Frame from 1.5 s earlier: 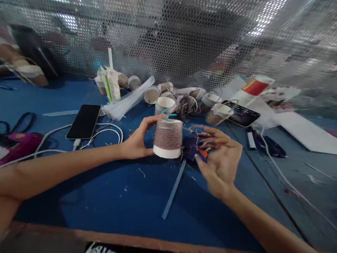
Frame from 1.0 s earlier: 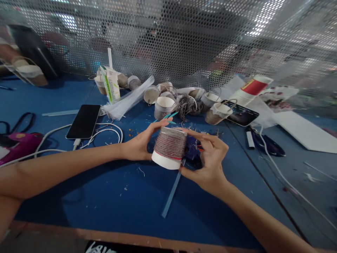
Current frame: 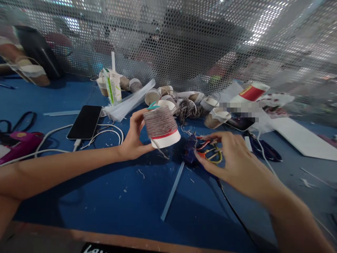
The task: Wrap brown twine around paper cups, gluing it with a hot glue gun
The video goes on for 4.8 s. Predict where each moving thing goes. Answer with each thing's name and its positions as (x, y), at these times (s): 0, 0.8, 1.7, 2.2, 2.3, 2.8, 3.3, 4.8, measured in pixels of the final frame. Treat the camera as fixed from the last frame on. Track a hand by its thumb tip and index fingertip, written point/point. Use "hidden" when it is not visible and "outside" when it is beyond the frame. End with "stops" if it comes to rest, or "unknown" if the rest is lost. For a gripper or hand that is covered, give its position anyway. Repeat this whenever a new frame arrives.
twine-wrapped paper cup: (162, 127) (164, 132) stops
blue hot glue gun: (191, 152) (227, 154) (207, 174) (209, 173) (210, 173) (213, 170) (215, 166) (187, 157)
left hand: (160, 148)/(147, 112) (157, 142)/(161, 117) (157, 144)/(163, 119) (159, 144)/(164, 119) (158, 143)/(163, 118) (159, 142)/(159, 116) stops
right hand: (197, 155)/(205, 142) (214, 158)/(216, 149) (193, 168)/(202, 175) (195, 167)/(205, 175) (196, 167)/(206, 175) (199, 164)/(211, 174) (202, 162)/(212, 172) (198, 148)/(212, 156)

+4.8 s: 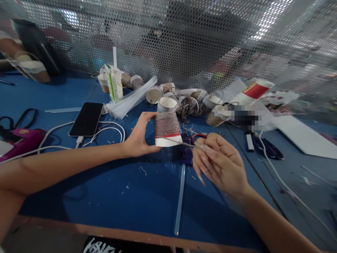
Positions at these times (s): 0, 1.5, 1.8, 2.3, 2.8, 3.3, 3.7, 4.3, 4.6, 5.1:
twine-wrapped paper cup: (167, 129) (166, 133) (166, 133) (166, 132) (166, 133) (166, 134) (167, 135) (170, 137) stops
left hand: (163, 147)/(160, 114) (160, 149)/(163, 117) (160, 149)/(163, 117) (160, 145)/(161, 117) (160, 148)/(164, 118) (159, 148)/(165, 119) (161, 148)/(166, 119) (163, 153)/(165, 118) stops
right hand: (202, 145)/(215, 154) (212, 152)/(211, 171) (210, 142)/(208, 162) (223, 150)/(223, 150) (205, 153)/(203, 166) (205, 160)/(199, 168) (204, 155)/(200, 171) (209, 142)/(211, 157) (222, 146)/(217, 159) (218, 145)/(213, 162)

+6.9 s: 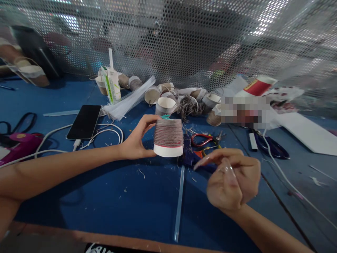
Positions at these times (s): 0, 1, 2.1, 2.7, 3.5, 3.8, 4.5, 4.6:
twine-wrapped paper cup: (168, 138) (170, 147) (168, 137) (163, 129) stops
blue hot glue gun: (190, 155) (190, 155) (190, 155) (190, 151) (214, 173) stops
left hand: (161, 153)/(161, 119) (163, 163)/(171, 126) (164, 153)/(164, 118) (163, 150)/(154, 114) (164, 144)/(159, 114) stops
right hand: (222, 165)/(213, 160) (177, 160)/(190, 133) unknown

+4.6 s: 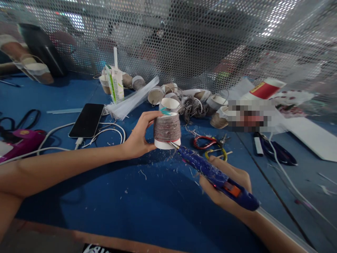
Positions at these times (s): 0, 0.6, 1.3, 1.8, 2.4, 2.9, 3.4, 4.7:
twine-wrapped paper cup: (167, 131) (165, 130) (165, 129) (166, 129) (168, 130) (170, 135) (170, 139) (168, 135)
blue hot glue gun: (218, 178) (223, 172) (215, 159) (196, 161) stops
left hand: (167, 146)/(163, 116) (166, 148)/(158, 114) (166, 149)/(157, 113) (165, 150)/(157, 114) (166, 149)/(160, 116) (166, 155)/(165, 120) (167, 156)/(168, 123) (165, 151)/(165, 120)
right hand: (201, 170)/(208, 178) (206, 166)/(216, 178) (204, 159)/(210, 164) (205, 162)/(209, 143) (183, 152)/(181, 164) (199, 138)/(201, 148) (233, 140)/(253, 137) (207, 159)/(214, 157)

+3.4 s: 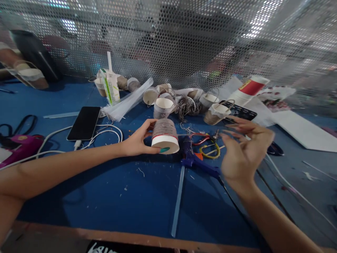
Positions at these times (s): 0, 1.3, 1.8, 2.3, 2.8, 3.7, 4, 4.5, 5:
twine-wrapped paper cup: (165, 136) (163, 133) (163, 134) (165, 138) (164, 138) (165, 138) (165, 137) (164, 138) (169, 145)
left hand: (162, 153)/(162, 122) (161, 148)/(160, 119) (162, 148)/(160, 120) (163, 153)/(161, 121) (162, 154)/(160, 122) (162, 155)/(160, 121) (162, 152)/(161, 122) (163, 156)/(161, 121) (161, 168)/(165, 121)
right hand: (222, 134)/(238, 131) (199, 153)/(205, 151) (198, 155)/(203, 155) (194, 159)/(201, 164) (199, 161)/(205, 162) (194, 164)/(198, 154) (188, 171)/(183, 174) (188, 155)/(202, 138) (173, 159)/(190, 139)

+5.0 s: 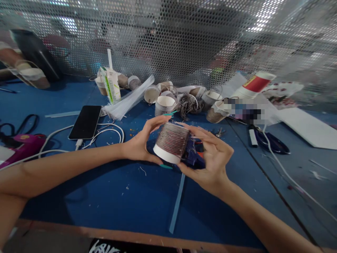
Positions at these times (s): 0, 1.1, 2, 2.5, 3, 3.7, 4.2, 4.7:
twine-wrapped paper cup: (172, 143) (167, 134) (163, 127) (164, 131) (165, 132) (164, 129) (163, 128) (165, 130)
blue hot glue gun: (193, 155) (193, 155) (221, 146) (225, 169) (221, 171) (223, 167) (201, 149) (195, 151)
left hand: (164, 167)/(167, 119) (165, 150)/(161, 118) (164, 145)/(155, 114) (165, 147)/(158, 116) (165, 147)/(159, 117) (164, 146)/(156, 116) (163, 145)/(155, 115) (165, 148)/(158, 117)
right hand: (175, 158)/(194, 137) (224, 154)/(220, 150) (207, 149)/(209, 148) (201, 164)/(205, 174) (197, 164)/(202, 176) (199, 161)/(208, 172) (202, 152)/(208, 150) (195, 169)/(195, 173)

